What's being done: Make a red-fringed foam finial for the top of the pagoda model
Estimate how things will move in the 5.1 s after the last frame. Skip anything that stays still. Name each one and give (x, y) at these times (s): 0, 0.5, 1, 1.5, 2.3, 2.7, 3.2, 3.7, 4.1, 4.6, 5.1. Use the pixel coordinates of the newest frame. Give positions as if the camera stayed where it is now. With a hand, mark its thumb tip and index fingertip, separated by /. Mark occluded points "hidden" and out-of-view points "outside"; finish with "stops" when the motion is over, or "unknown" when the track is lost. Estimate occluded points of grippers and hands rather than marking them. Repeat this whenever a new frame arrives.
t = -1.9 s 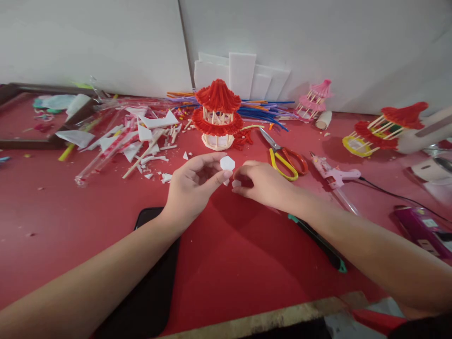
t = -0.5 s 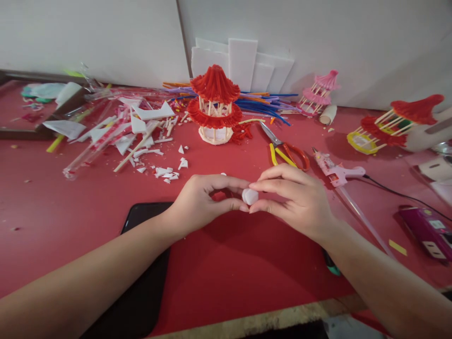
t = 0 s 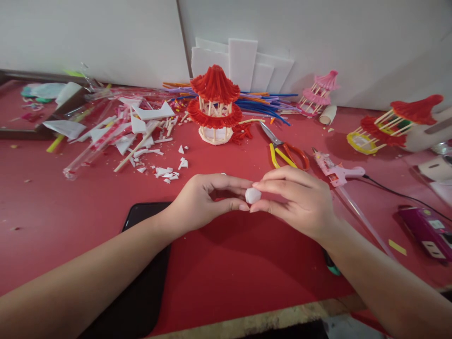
large white foam hexagon: (249, 196) (249, 196) (249, 193) (249, 195) (247, 193) (248, 196) (247, 197) (251, 199) (240, 186) (239, 185) (237, 171)
medium white foam hexagon: (254, 195) (253, 195) (249, 189) (249, 191) (247, 189) (248, 192) (247, 193) (252, 199) (241, 186) (242, 185) (240, 171)
pink hot glue gun: (335, 172) (335, 172) (335, 172) (335, 172) (335, 172) (335, 172) (335, 172) (335, 172) (335, 172) (363, 137) (330, 178)
left hand: (250, 208)/(257, 189) (251, 208)/(255, 190) (248, 201)/(249, 189) (250, 204)/(252, 193) (249, 201)/(250, 192) (249, 203)/(250, 196) (249, 204)/(250, 197) (252, 215)/(259, 191) (248, 203)/(237, 184) (247, 201)/(241, 181) (239, 182)/(239, 162)
right hand: (252, 209)/(253, 191) (252, 205)/(253, 195) (258, 198)/(259, 188) (257, 201)/(258, 199) (258, 203)/(257, 197) (255, 205)/(255, 199) (256, 205)/(256, 201) (257, 204)/(258, 201) (346, 163)/(342, 147) (359, 154)/(371, 138) (311, 186)/(308, 182)

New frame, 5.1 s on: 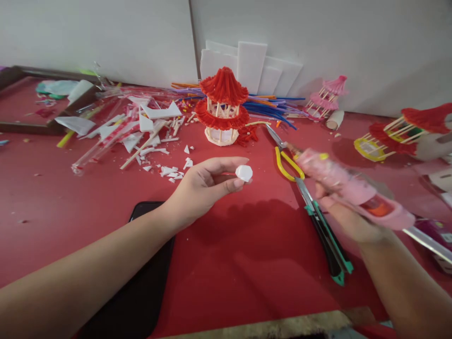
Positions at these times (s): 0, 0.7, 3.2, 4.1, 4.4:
large white foam hexagon: (244, 173) (244, 175) (243, 177) (220, 155) (222, 154)
medium white foam hexagon: (246, 173) (245, 174) (246, 177) (222, 154) (223, 152)
pink hot glue gun: (346, 186) (304, 205) (311, 193) (342, 174) (342, 174)
left hand: (245, 184)/(245, 164) (246, 184)/(247, 166) (243, 186)/(247, 172) (224, 162)/(219, 146) (223, 161)/(221, 144)
right hand: (317, 192)/(315, 187) (303, 205)/(303, 212) (311, 200)/(316, 203) (271, 172)/(268, 167) (225, 184)/(225, 180)

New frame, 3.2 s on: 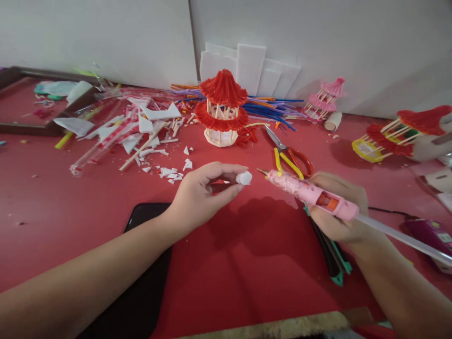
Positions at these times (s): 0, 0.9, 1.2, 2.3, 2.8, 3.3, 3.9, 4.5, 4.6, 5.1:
large white foam hexagon: (243, 178) (220, 156) (222, 156) (243, 181) (244, 183) (245, 183) (246, 187) (245, 183) stops
medium white foam hexagon: (246, 178) (222, 155) (223, 154) (247, 181) (247, 182) (248, 183) (249, 189) (248, 185) (249, 185) hidden
small white foam piece: hidden (226, 180) (226, 180) (252, 182) (252, 184) (252, 185) (253, 192) (251, 188) (251, 187) hidden
pink hot glue gun: (311, 194) (339, 174) stops
left hand: (243, 187)/(246, 173) (224, 163)/(219, 147) (223, 162)/(221, 145) (250, 191)/(252, 173) (250, 194)/(251, 178) (249, 193)/(246, 172) (251, 199)/(246, 185) (254, 202)/(247, 184) (253, 201)/(249, 183) (252, 194)/(248, 181)
right hand: (310, 201)/(315, 204) (270, 173)/(267, 168) (224, 185)/(225, 181) (254, 189)/(251, 179) (252, 191)/(250, 181) (256, 190)/(252, 176) (256, 190)/(253, 188) (254, 192)/(252, 185) (255, 191)/(252, 184) (261, 187)/(253, 182)

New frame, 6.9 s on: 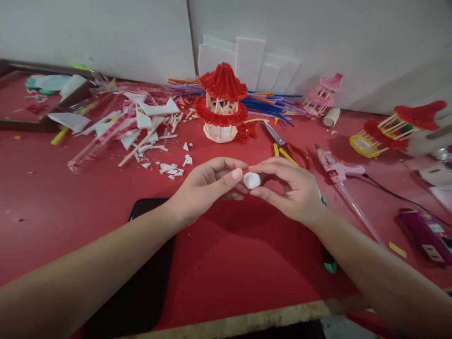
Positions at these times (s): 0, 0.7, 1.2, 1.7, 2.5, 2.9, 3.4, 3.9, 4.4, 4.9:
large white foam hexagon: (251, 180) (252, 184) (251, 182) (241, 161) (220, 61) (222, 62) (224, 37) (244, 172) (243, 172) (241, 166)
left hand: (246, 174)/(247, 170) (254, 198)/(250, 177) (254, 199)/(249, 175) (244, 169)/(232, 146) (220, 69)/(211, 38) (219, 73)/(217, 38) (228, 59)/(210, 6) (249, 179)/(236, 163) (252, 182)/(244, 172) (244, 167)/(239, 162)
right hand: (251, 192)/(247, 174) (249, 199)/(249, 181) (249, 193)/(249, 179) (253, 185)/(253, 155) (262, 169)/(253, 165) (261, 169)/(252, 166) (261, 168)/(254, 167) (257, 169)/(255, 160) (247, 132)/(250, 126) (249, 131)/(252, 123)

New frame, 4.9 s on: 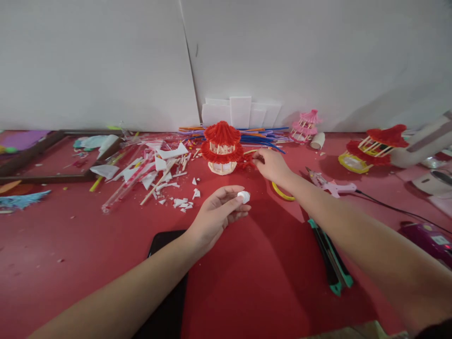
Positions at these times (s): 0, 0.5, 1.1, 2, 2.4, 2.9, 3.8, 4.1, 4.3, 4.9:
large white foam hexagon: (243, 197) (243, 195) (245, 197) (249, 200) (255, 208) (257, 214) (249, 201) (243, 194) (242, 193) (246, 202)
medium white foam hexagon: hidden hidden hidden hidden hidden (259, 217) (250, 201) (244, 194) (243, 192) hidden
small white foam piece: hidden hidden hidden hidden hidden (261, 220) (252, 201) (246, 194) (245, 193) hidden
black and green utility knife: (330, 256) (330, 256) (330, 256) (330, 256) (330, 256) (330, 256) (330, 256) (330, 256) (330, 256) (321, 240)
short red pipe cleaner piece: (251, 161) (256, 169) (251, 201) (257, 202) (260, 212) (259, 213) (263, 171) (258, 175) (254, 177) (243, 184)
left hand: (245, 198)/(241, 192) (245, 195)/(241, 190) (249, 201)/(246, 194) (252, 208)/(249, 197) (257, 215)/(258, 202) (257, 217)/(258, 203) (247, 201)/(248, 192) (242, 198)/(237, 191) (244, 196)/(240, 189) (250, 206)/(247, 198)
right hand: (248, 162)/(250, 155) (261, 170)/(255, 168) (256, 199)/(253, 202) (260, 198)/(261, 199) (262, 206)/(262, 202) (264, 210)/(264, 205) (264, 174)/(261, 175) (261, 169)/(252, 163) (299, 197)/(311, 202) (314, 228)/(313, 212)

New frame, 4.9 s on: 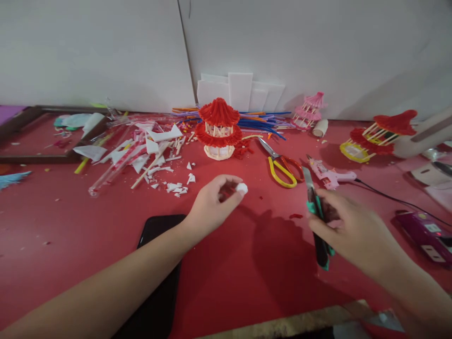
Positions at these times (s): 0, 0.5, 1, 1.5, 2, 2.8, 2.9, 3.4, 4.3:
large white foam hexagon: (242, 188) (246, 197) (250, 206) (250, 206) (250, 206) (250, 199) (249, 197) (250, 213) (246, 207)
black and green utility knife: (319, 226) (307, 202) (397, 136) (354, 175) (344, 179) (315, 199) (306, 193) (290, 196) (279, 214)
left hand: (247, 192)/(243, 184) (278, 222)/(281, 196) (240, 132)/(256, 141) (256, 215)/(260, 212) (251, 171)/(248, 163) (248, 205)/(251, 198) (243, 203)/(253, 196) (241, 221)/(250, 212) (238, 223)/(251, 217)
right hand: (311, 215)/(310, 199) (286, 170)/(265, 156) (400, 113)/(343, 101) (332, 160)/(314, 161) (322, 163)/(303, 165) (294, 189)/(296, 188) (287, 194)/(291, 186) (289, 204)/(280, 189) (285, 224)/(264, 212)

